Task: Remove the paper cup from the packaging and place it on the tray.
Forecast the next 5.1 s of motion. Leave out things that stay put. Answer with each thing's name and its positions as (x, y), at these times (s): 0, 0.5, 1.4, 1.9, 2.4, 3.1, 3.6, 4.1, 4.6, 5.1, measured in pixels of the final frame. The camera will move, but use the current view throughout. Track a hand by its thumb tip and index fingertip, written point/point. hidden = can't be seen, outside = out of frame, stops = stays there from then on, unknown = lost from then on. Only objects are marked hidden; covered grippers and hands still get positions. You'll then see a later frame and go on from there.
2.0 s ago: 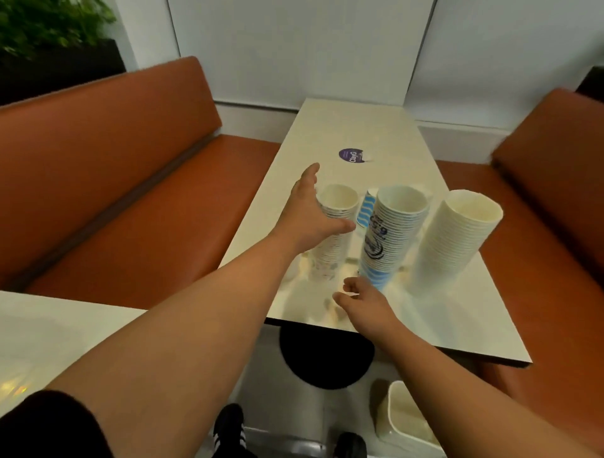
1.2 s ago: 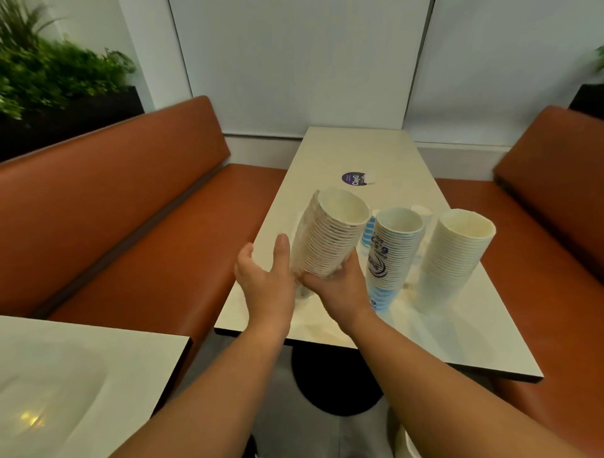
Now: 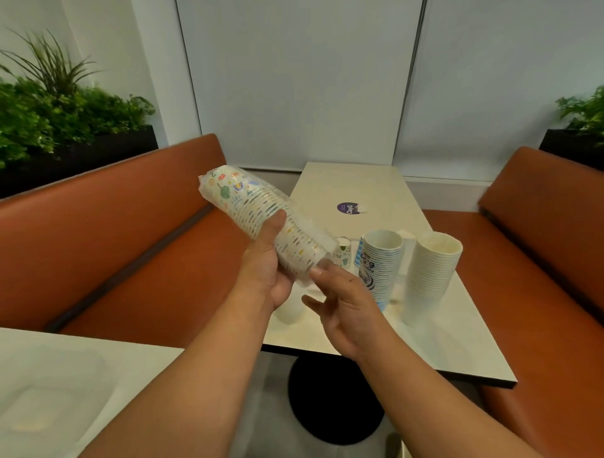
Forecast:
stack of colorful patterned paper cups: (266, 219) (225, 216) (232, 218) (300, 246) (333, 214) (307, 236) (326, 254) (332, 260) (335, 279) (334, 277)
plain clear plastic sleeve: (274, 223) (259, 228) (268, 226) (291, 294) (319, 225) (320, 201) (348, 179) (365, 157) (375, 162) (365, 172)
left hand: (289, 214)/(294, 218) (243, 192)/(251, 207) (235, 187)/(251, 209) (315, 222)/(338, 238) (238, 228)/(291, 229) (264, 245)/(304, 248) (334, 318)/(329, 283) (345, 315)/(333, 274) (352, 320)/(330, 294) (347, 312)/(328, 297)
right hand: (306, 278)/(296, 260) (360, 242)/(347, 247) (338, 264)/(331, 260) (308, 190)/(296, 215) (352, 158)/(372, 161) (310, 168)/(325, 167) (393, 118)/(373, 137) (363, 154)/(352, 165) (380, 156)/(376, 166) (368, 159)/(371, 164)

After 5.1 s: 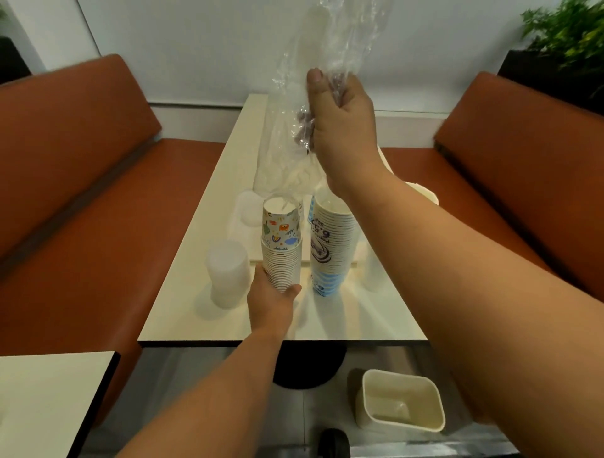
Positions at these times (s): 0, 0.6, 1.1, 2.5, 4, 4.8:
stack of colorful patterned paper cups: (281, 246) (263, 271) stops
plain clear plastic sleeve: (310, 99) (235, 94) (62, 234) outside outside outside
left hand: (299, 287)/(276, 271) (171, 188)/(189, 184) (21, 298)/(18, 282) outside outside outside
right hand: (312, 73)/(318, 83) (227, 108)/(233, 100) (159, 139)/(174, 139) outside outside outside

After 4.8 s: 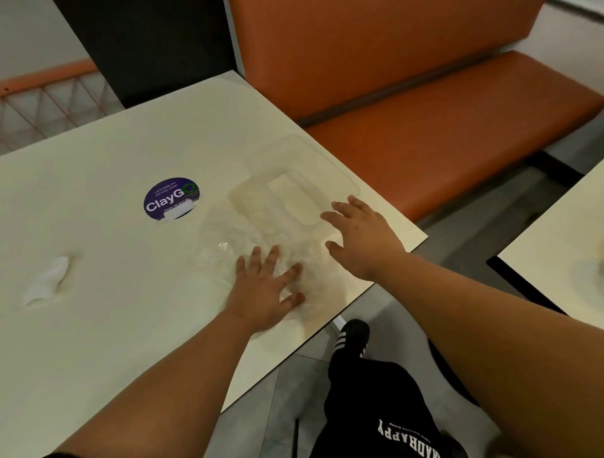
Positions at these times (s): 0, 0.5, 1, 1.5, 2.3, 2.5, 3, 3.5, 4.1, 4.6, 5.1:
plain clear plastic sleeve: (269, 269) (267, 268) (289, 261) (289, 261) hidden hidden hidden hidden hidden hidden hidden
left hand: (304, 295)/(299, 261) (304, 289)/(301, 254) (307, 286)/(298, 253) outside/(560, 222) outside outside unknown
right hand: (325, 239)/(320, 209) (328, 235)/(319, 206) (363, 238)/(353, 204) outside outside outside unknown

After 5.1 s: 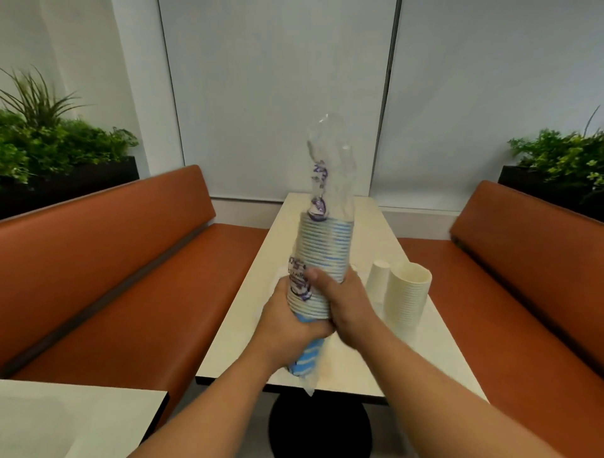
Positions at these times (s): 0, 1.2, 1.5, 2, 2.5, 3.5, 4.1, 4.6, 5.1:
stack of blue wave-striped paper cups: (316, 288) (306, 298) (309, 291) (313, 296) (317, 293) (306, 276) (358, 298) (354, 297) (360, 290)
clear plastic sleeve with purple print: (321, 250) (300, 284) (302, 287) (303, 294) (305, 296) (298, 270) (352, 270) (358, 260) (356, 242)
left hand: (332, 332)/(311, 288) (316, 338)/(297, 291) (322, 335)/(303, 288) (324, 340)/(306, 296) (322, 332)/(311, 289) (249, 235)/(255, 244) (358, 225)/(330, 221) (351, 216)/(352, 225) (368, 243)/(354, 238)
right hand: (302, 274)/(304, 256) (290, 309)/(290, 284) (298, 270)/(301, 252) (308, 250)/(312, 234) (301, 293)/(299, 269) (346, 288)/(341, 283) (381, 313)/(364, 309) (375, 314)/(357, 312) (374, 307)/(354, 304)

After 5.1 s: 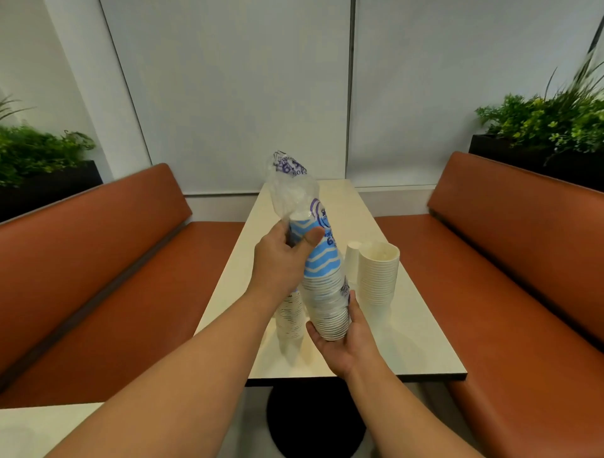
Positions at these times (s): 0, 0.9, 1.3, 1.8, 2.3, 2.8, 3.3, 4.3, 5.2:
stack of blue wave-striped paper cups: (322, 276) (314, 272) (309, 273) (320, 282) (326, 278) (328, 305) (336, 300) (330, 275) (330, 275)
clear plastic sleeve with purple print: (310, 227) (294, 199) (272, 209) (249, 191) (259, 228) (305, 286) (322, 289) (251, 287) outside
left hand: (323, 227)/(311, 223) (290, 201)/(296, 216) (239, 185)/(253, 190) (201, 164)/(219, 171) (249, 175)/(246, 202) (331, 270)/(318, 248) (338, 272)/(329, 255) (279, 273)/(269, 230) outside
right hand: (344, 290)/(325, 289) (337, 284)/(318, 286) (337, 286)/(318, 290) (346, 291)/(330, 295) (350, 293)/(333, 301) (347, 307)/(331, 315) (345, 309)/(335, 306) (304, 301)/(293, 327) outside

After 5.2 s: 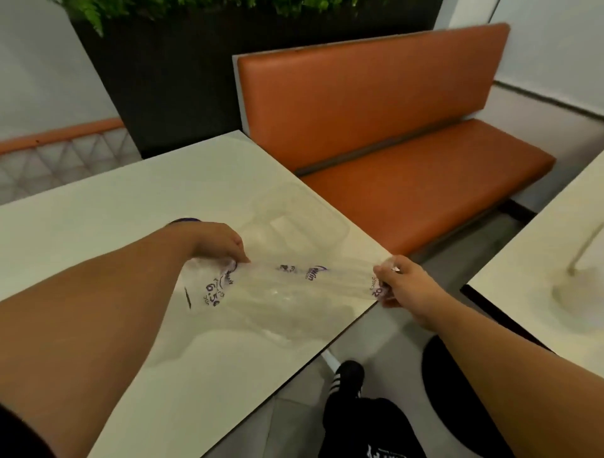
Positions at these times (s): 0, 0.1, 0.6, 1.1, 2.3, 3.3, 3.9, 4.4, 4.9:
clear plastic sleeve with purple print: (288, 279) (279, 286) (266, 289) (278, 296) (285, 292) hidden hidden hidden hidden
left hand: (248, 263)/(236, 267) (234, 274)/(224, 274) (235, 274)/(226, 267) (281, 293)/(279, 265) (286, 269)/(270, 243) outside outside outside outside
right hand: (375, 268)/(379, 275) (370, 278)/(373, 283) (315, 313)/(298, 289) (313, 321)/(301, 295) (326, 313)/(321, 274) outside outside outside outside

